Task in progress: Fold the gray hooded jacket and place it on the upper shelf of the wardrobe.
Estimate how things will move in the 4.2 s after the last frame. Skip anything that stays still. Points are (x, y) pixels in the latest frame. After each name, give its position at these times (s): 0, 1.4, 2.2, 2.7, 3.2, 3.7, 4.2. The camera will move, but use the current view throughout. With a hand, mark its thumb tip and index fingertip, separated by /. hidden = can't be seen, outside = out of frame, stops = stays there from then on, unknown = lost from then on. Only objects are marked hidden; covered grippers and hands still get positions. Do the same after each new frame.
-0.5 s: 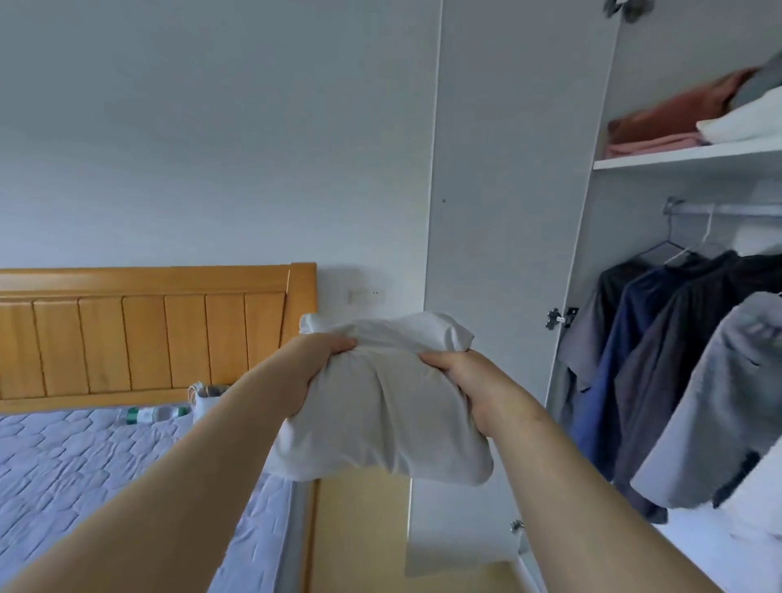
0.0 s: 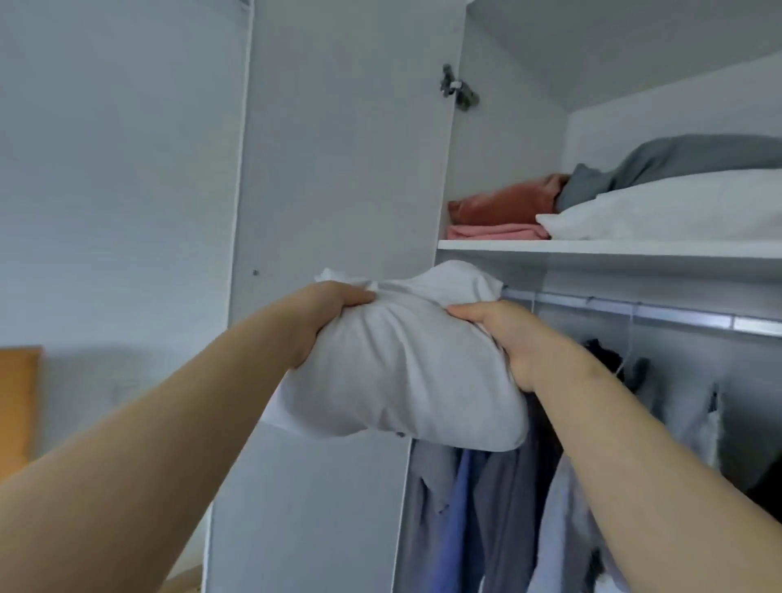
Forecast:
folded light gray hooded jacket: (397, 361) outside outside stops
white wardrobe door: (332, 251) (332, 251) (332, 251) (332, 251) (277, 265) (465, 306) hidden
left hand: (377, 303)/(376, 321) outside (529, 137)/(532, 144) (289, 166)/(301, 171) (266, 211)/(264, 192) (584, 291)/(567, 229) unknown
right hand: (436, 312)/(435, 320) outside (582, 176)/(569, 189) (338, 178)/(329, 185) (361, 200)/(350, 205) (694, 284)/(671, 294) unknown

